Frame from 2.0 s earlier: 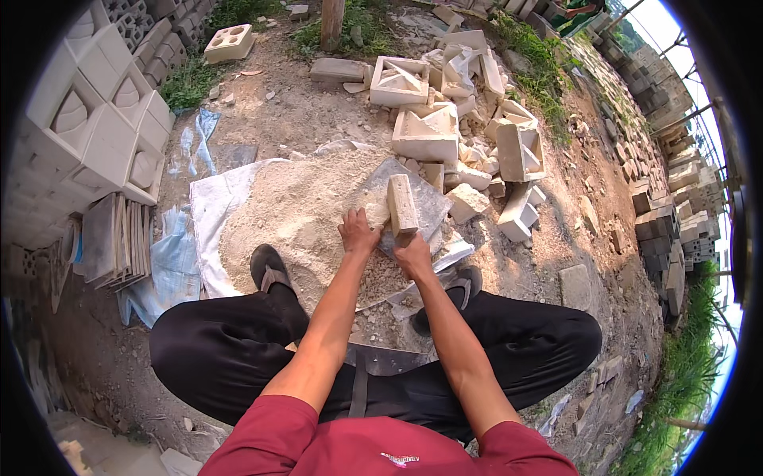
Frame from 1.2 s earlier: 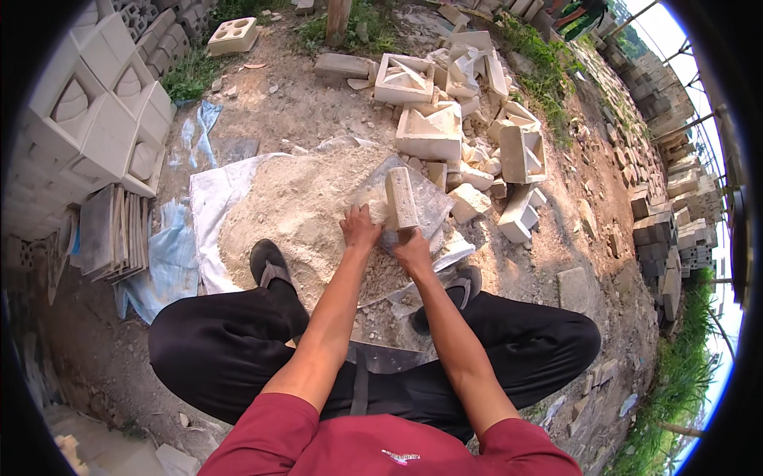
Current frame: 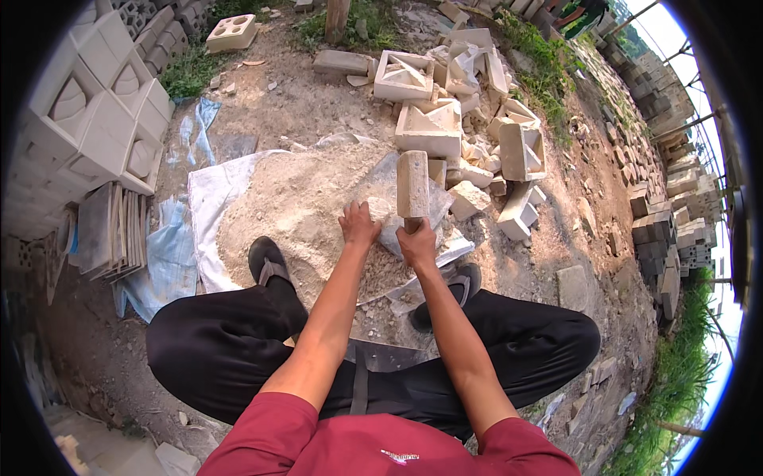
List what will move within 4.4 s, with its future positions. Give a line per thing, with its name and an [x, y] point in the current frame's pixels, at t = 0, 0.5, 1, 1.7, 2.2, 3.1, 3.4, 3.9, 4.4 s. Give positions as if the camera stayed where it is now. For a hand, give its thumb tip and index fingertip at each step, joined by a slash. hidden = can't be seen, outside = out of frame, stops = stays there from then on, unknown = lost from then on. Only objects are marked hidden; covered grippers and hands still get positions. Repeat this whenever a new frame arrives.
wooden block mallet: [412, 187] [414, 190] [405, 202] [406, 182] [399, 189] [391, 184] [391, 183] [396, 182] [428, 191]
large pale concrete chunk: [377, 208] [379, 208] [377, 205] [365, 206] [361, 207] [360, 207] [355, 207] [355, 207] [360, 203]
left hand: [380, 222]/[366, 206] [383, 222]/[369, 206] [383, 221]/[368, 203] [374, 218]/[353, 205] [371, 219]/[349, 206] [370, 218]/[349, 206] [365, 219]/[344, 206] [364, 221]/[344, 208] [372, 212]/[348, 209]
right hand: [401, 229]/[413, 225] [403, 230]/[416, 222] [400, 242]/[412, 235] [393, 225]/[404, 221] [388, 228]/[401, 221] [387, 228]/[398, 225] [386, 226]/[399, 222] [390, 222]/[404, 221] [414, 231]/[424, 233]

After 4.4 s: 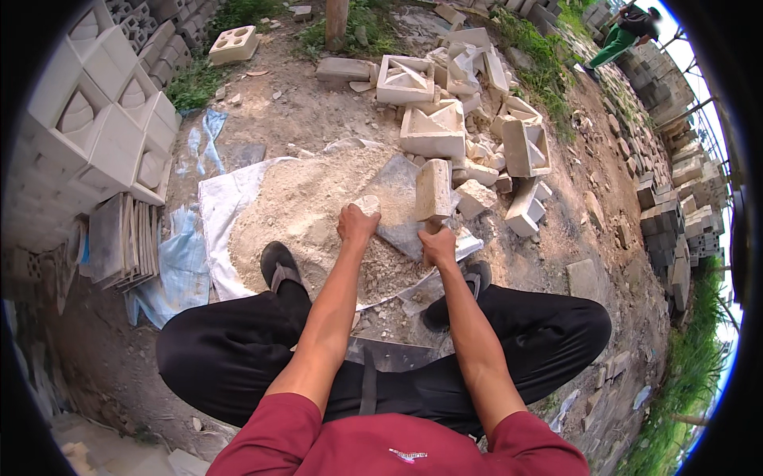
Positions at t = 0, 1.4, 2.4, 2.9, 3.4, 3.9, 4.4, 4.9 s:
wooden block mallet: [433, 192] [428, 201] [418, 184] [418, 190] [408, 198] [406, 197] [412, 190] [413, 187]
large pale concrete chunk: [367, 206] [357, 203] [350, 207] stops
left hand: [379, 214]/[355, 212] [361, 221]/[352, 196] [385, 211]/[383, 208] stops
right hand: [422, 231]/[431, 233] [414, 239]/[426, 241] [407, 225]/[420, 221] [406, 233]/[419, 228] [410, 235]/[421, 228] [409, 238]/[419, 231] [410, 230]/[422, 225] [408, 230]/[420, 223]

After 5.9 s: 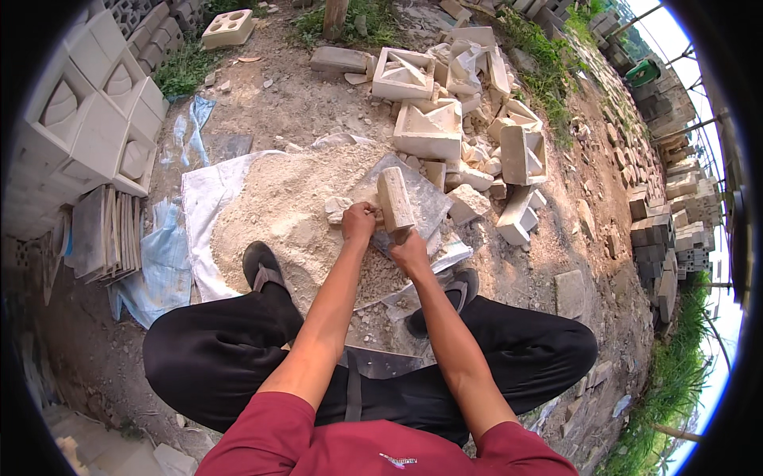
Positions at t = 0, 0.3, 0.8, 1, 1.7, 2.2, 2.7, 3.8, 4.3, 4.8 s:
wooden block mallet: [396, 201] [397, 197] [401, 203] [396, 190] [396, 199] [396, 199] [398, 204] [420, 204] [409, 195] [401, 190]

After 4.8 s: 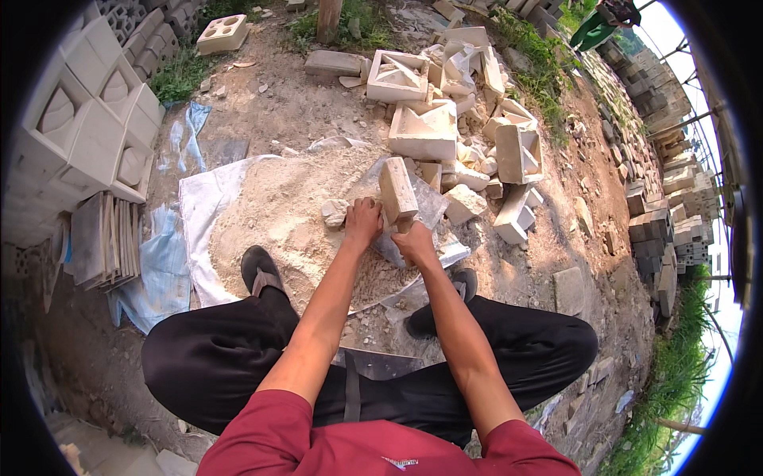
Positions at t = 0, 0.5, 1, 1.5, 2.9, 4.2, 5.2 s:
wooden block mallet: [397, 192] [390, 199] [391, 196] [393, 188] [391, 203] [392, 202] [380, 192]
left hand: [381, 215]/[379, 206] [374, 217]/[368, 209] [373, 220]/[367, 215] [369, 233]/[361, 223] [375, 213]/[369, 194] [365, 223]/[366, 210] [361, 226]/[362, 222]
right hand: [397, 230]/[406, 231] [387, 238]/[398, 235] [391, 239]/[402, 234] [389, 232]/[400, 234] [386, 242]/[398, 234] [386, 244]/[399, 239] [378, 231]/[392, 229]

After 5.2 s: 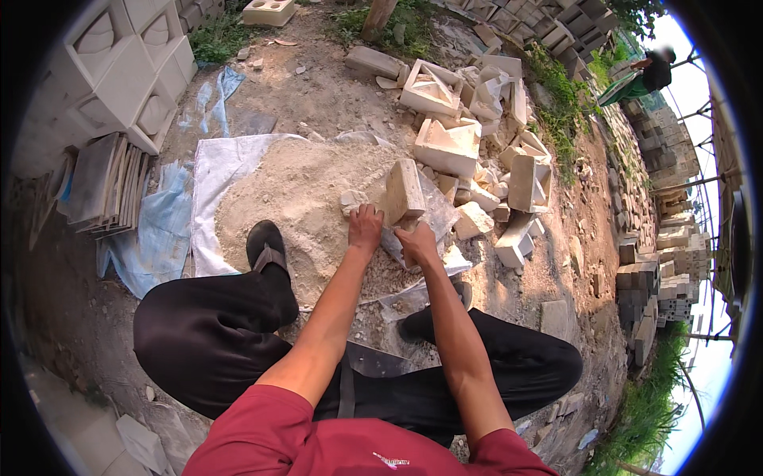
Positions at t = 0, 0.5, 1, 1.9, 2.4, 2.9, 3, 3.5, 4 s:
wooden block mallet: [404, 192] [421, 187] [437, 196] [422, 206] [416, 200] [403, 195] [412, 185] [416, 198] [400, 202]
right hand: [396, 229]/[408, 229] [408, 227]/[415, 234] [416, 230]/[424, 233] [411, 239]/[422, 238] [402, 237]/[411, 240] [399, 234]/[407, 232] [399, 229]/[408, 230] [405, 233]/[414, 234] [397, 243]/[410, 236]

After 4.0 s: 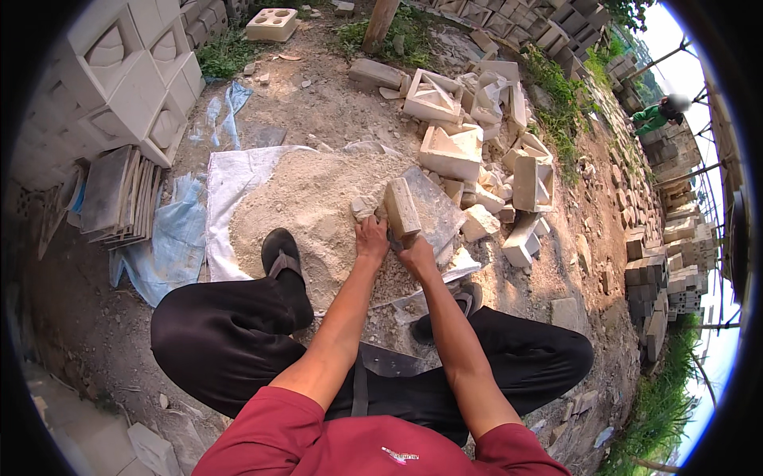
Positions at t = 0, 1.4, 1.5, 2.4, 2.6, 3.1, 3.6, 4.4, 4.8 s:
wooden block mallet: [402, 209] [419, 197] [426, 186] [412, 196] [408, 203] [392, 198] [419, 186] [446, 208] [427, 207]
right hand: [402, 249]/[413, 242] [411, 233]/[418, 239] [414, 228]/[421, 232] [401, 236]/[410, 239] [408, 238]/[415, 239] [386, 234]/[397, 236] [403, 228]/[414, 231] [436, 245]/[449, 243] [423, 243]/[433, 241]

